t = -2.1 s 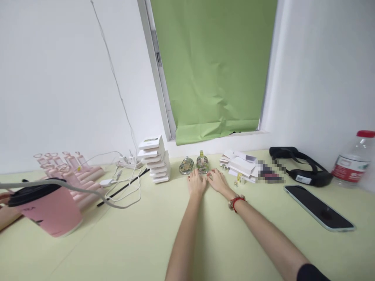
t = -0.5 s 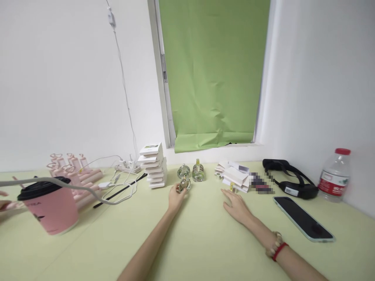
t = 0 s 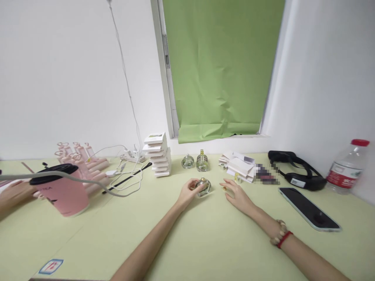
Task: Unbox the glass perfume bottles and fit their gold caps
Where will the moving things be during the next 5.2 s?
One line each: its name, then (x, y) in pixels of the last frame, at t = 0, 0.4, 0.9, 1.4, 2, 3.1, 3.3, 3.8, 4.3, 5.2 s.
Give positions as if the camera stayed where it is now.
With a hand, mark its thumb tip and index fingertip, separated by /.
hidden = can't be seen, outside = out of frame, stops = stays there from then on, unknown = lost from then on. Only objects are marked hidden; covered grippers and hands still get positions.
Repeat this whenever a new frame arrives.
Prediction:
round glass perfume bottle with gold neck: (201, 187) (207, 190) (215, 195) (218, 198) stops
left hand: (204, 185)/(201, 182) (213, 195)/(207, 192) (219, 202)/(216, 197) (224, 205)/(220, 200) (218, 198)/(218, 193) (219, 199)/(218, 193) (219, 199)/(219, 193) (219, 198)/(220, 191) (218, 197)/(220, 191) (220, 199)/(219, 195)
right hand: (228, 193)/(219, 185) (222, 189)/(218, 187) (222, 182)/(219, 180) (223, 186)/(221, 186) (220, 188)/(222, 190) (221, 182)/(223, 179) (221, 182)/(223, 179) (221, 183)/(221, 178) (221, 184)/(218, 179) (221, 186)/(218, 181)

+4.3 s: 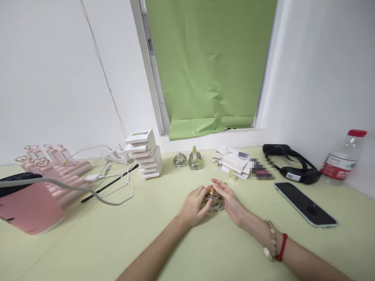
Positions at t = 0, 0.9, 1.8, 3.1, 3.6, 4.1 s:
yellow-gold perfume cap: (231, 173) (231, 173) (232, 173) (227, 174) (212, 184) (211, 185)
left hand: (212, 201)/(214, 193) (214, 202)/(212, 198) (209, 198)/(213, 182) (210, 191)/(212, 185) (212, 196)/(209, 186) (211, 193)/(212, 184)
right hand: (215, 186)/(211, 180) (214, 189)/(211, 183) (234, 181)/(230, 170) (227, 177)/(224, 172) (216, 195)/(208, 191) (214, 196)/(208, 191)

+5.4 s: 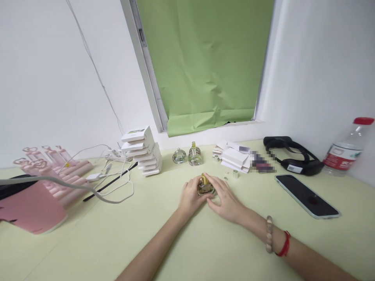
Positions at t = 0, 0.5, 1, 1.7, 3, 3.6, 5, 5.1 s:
round glass perfume bottle with gold neck: (204, 187) (196, 168) (194, 160) stops
round glass perfume bottle with silver neck: (179, 157) (179, 157) (179, 157) (178, 157) (179, 171) (204, 185) (216, 193) (216, 193)
yellow-gold perfume cap: (204, 179) (194, 161) (194, 155) stops
small silver spray nozzle: (225, 178) (225, 178) (225, 178) (225, 178) (225, 179) (222, 180) (215, 184) (216, 184)
left hand: (211, 196)/(205, 179) (196, 168)/(194, 161) (194, 161)/(192, 155) (179, 159)/(171, 156) (182, 174)/(175, 170) (205, 185)/(203, 182) (218, 196)/(217, 188) (218, 196)/(218, 188)
right hand: (211, 198)/(204, 174) (210, 200)/(203, 183) (208, 207)/(198, 191) (207, 216)/(195, 205) (227, 181)/(221, 176) (224, 181)/(220, 181) (218, 179)/(213, 170) (217, 181)/(213, 172)

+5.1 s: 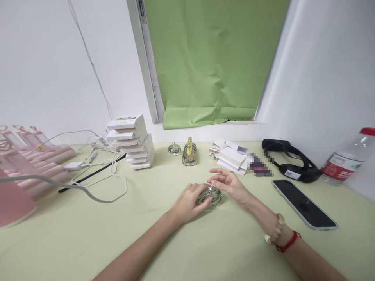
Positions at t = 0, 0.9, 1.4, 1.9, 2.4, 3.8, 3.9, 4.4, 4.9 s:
round glass perfume bottle with silver neck: (210, 197) (211, 197) (211, 197) (211, 197) (212, 199) (211, 199) (211, 198) (211, 197) (190, 177)
pale translucent perfume cap: (232, 175) (232, 175) (232, 175) (231, 176) (230, 177) (212, 190) (212, 191) (213, 188) (190, 168)
left hand: (212, 199)/(212, 189) (211, 199)/(210, 196) (211, 200)/(212, 186) (210, 198)/(212, 188) (207, 199)/(215, 183) (213, 200)/(213, 189) (213, 200)/(213, 190) (212, 200)/(211, 189) (189, 180)/(184, 170)
right hand: (212, 182)/(209, 172) (206, 190)/(211, 189) (211, 180)/(205, 175) (226, 164)/(219, 165) (230, 178)/(221, 173) (216, 177)/(207, 185) (216, 177)/(209, 186) (216, 175)/(209, 183) (221, 178)/(216, 177)

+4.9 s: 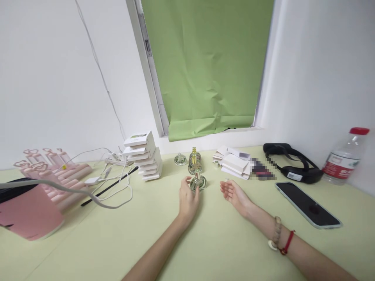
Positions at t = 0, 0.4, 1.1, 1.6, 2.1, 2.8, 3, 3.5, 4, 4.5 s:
round glass perfume bottle with silver neck: (197, 183) (195, 175) (194, 171) stops
round glass perfume bottle with silver neck: (180, 159) (180, 159) (180, 159) (180, 158) (179, 159) (184, 180) (199, 185) (219, 195) (219, 197) (220, 198)
pale translucent perfume cap: (197, 176) (194, 168) (194, 163) stops
small silver spray nozzle: (228, 180) hidden hidden hidden hidden (224, 181) (223, 181) (218, 180) (218, 185) (219, 188)
left hand: (197, 187)/(192, 178) (191, 180)/(189, 180) (187, 174)/(188, 174) (181, 162)/(173, 156) (180, 162)/(176, 162) (188, 183)/(184, 184) (201, 189)/(199, 185) (215, 199)/(214, 191) (216, 201)/(214, 195) (216, 202)/(215, 195)
right hand: (226, 183)/(222, 183) (231, 179)/(226, 179) (226, 190)/(223, 178) (220, 190)/(219, 178) (221, 186)/(217, 177) (224, 183)/(222, 183) (222, 181)/(221, 181) (218, 181)/(216, 180) (217, 185)/(215, 183) (214, 189)/(213, 180)

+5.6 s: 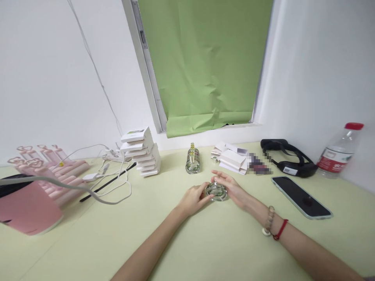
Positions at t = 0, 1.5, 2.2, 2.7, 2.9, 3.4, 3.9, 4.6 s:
round glass perfume bottle with silver neck: (217, 191) (214, 192) (214, 192) (213, 193) (214, 193) (214, 193) (216, 192) (199, 178)
pale translucent perfume cap: (214, 159) hidden (213, 175) (221, 171) (215, 180) (213, 182) (215, 183) (199, 171)
left hand: (213, 196)/(213, 186) (211, 196)/(210, 187) (208, 194)/(209, 186) (209, 194)/(208, 189) (210, 195)/(209, 190) (211, 194)/(211, 188) (211, 194)/(213, 184) (195, 179)/(195, 174)
right hand: (216, 179)/(211, 172) (211, 169)/(208, 161) (212, 174)/(208, 168) (221, 172)/(217, 167) (218, 179)/(212, 174) (211, 180)/(214, 181) (216, 174)/(218, 182) (211, 189)/(213, 170)

